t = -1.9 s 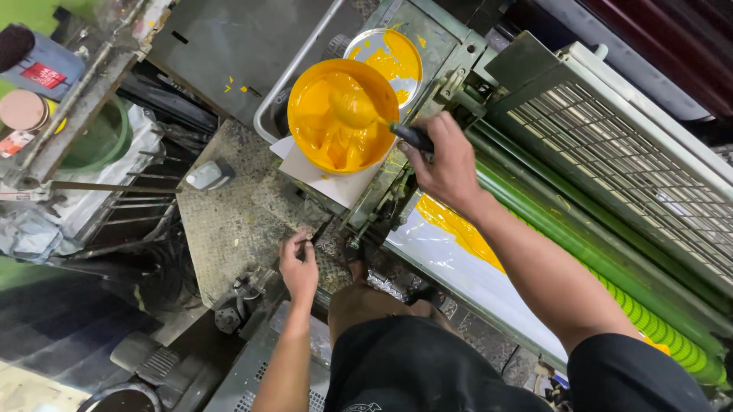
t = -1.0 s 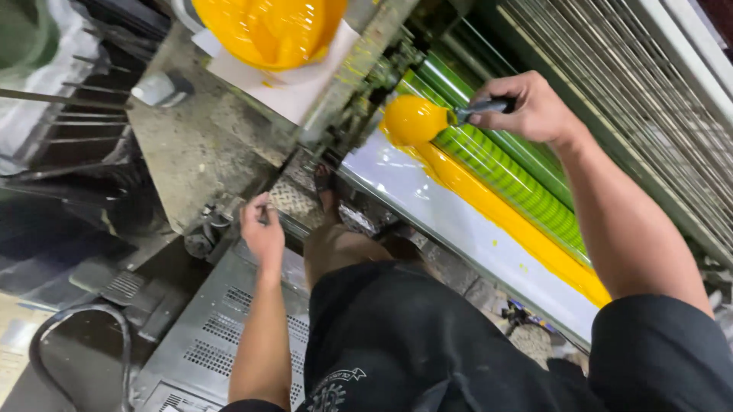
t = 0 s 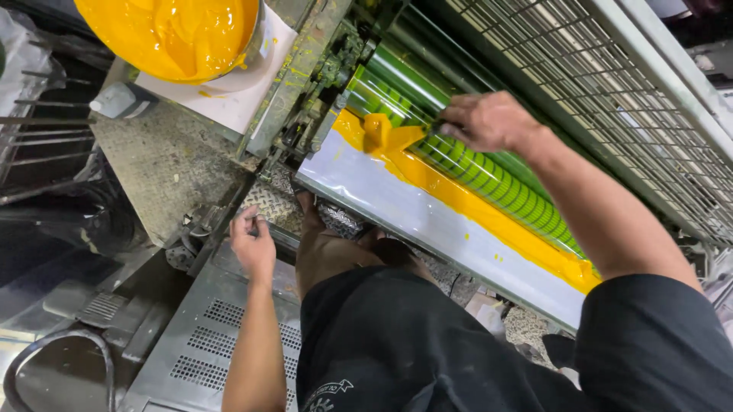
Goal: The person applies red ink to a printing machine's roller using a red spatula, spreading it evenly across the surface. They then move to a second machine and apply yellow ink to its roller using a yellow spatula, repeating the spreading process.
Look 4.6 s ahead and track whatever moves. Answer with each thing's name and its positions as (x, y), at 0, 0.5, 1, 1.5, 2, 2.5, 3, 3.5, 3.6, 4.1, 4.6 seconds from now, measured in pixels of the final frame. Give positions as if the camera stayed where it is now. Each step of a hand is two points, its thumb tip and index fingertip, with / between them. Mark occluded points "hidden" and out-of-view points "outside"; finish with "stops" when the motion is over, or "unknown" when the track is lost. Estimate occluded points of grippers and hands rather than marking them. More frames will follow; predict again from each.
black-handled ink spatula: (423, 132) (433, 116) (477, 142) (496, 153) (414, 38) outside outside hidden hidden hidden hidden
narrow wire mesh safety guard: hidden hidden hidden hidden hidden hidden hidden hidden hidden (486, 321) (464, 297)
left hand: (260, 217)/(255, 206) (263, 220)/(259, 210) (266, 216)/(263, 208) (254, 223)/(251, 214) (235, 219)/(230, 210) (189, 217)/(185, 207) (276, 230)/(275, 227) (396, 260)/(401, 255) (405, 269)/(414, 261) (385, 268)/(412, 245) (389, 243)/(398, 219)
right hand: (443, 130)/(444, 116) (461, 115)/(446, 104) (489, 146)/(490, 133) (517, 159)/(518, 145) (441, 64)/(431, 67) outside (373, 120)/(384, 93) (506, 281)/(521, 271) (509, 308)/(524, 301) (453, 351)/(466, 350) (443, 362)/(452, 362)

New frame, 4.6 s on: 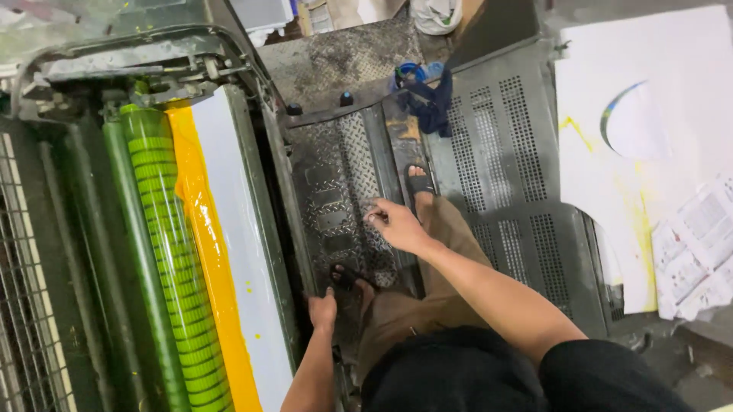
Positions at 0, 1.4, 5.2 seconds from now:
narrow wire mesh safety guard: (301, 235) (302, 174) hidden
left hand: (330, 286)/(306, 290) (323, 282)/(318, 304) outside
right hand: (372, 219)/(367, 200) (352, 138)/(343, 109) (472, 144)/(489, 136)

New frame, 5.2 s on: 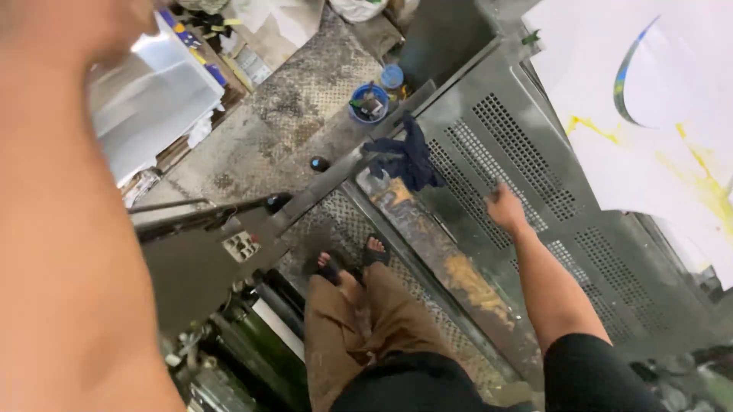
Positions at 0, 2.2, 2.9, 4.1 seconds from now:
left hand: (188, 45)/(184, 14) (268, 37)/(270, 38) (193, 65)/(183, 69) (166, 215)/(179, 211)
right hand: (488, 200)/(501, 180) (509, 88)/(532, 77) outside (58, 201)/(57, 200)

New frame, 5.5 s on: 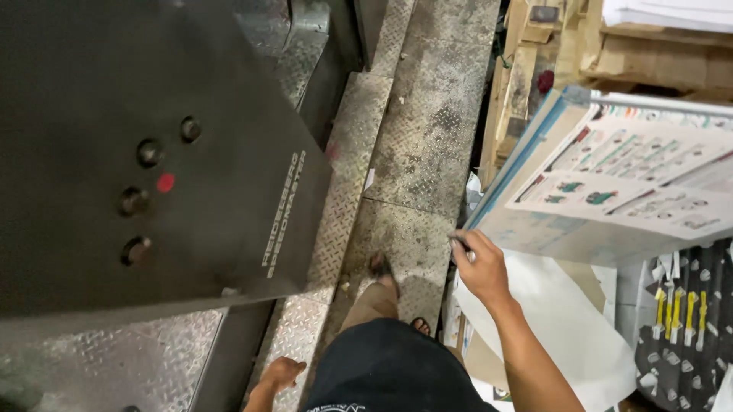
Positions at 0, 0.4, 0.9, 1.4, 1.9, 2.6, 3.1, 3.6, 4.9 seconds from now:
left hand: (304, 366)/(301, 373) (328, 262)/(326, 269) (357, 140)/(356, 146) (393, 48)/(388, 60) outside (411, 18)/(411, 23) (409, 52)/(413, 67) (404, 100)/(415, 110) (397, 44)/(387, 46)
right hand: (452, 245)/(453, 237) (432, 132)/(434, 124) (450, 40)/(452, 38) outside outside outside outside outside unknown

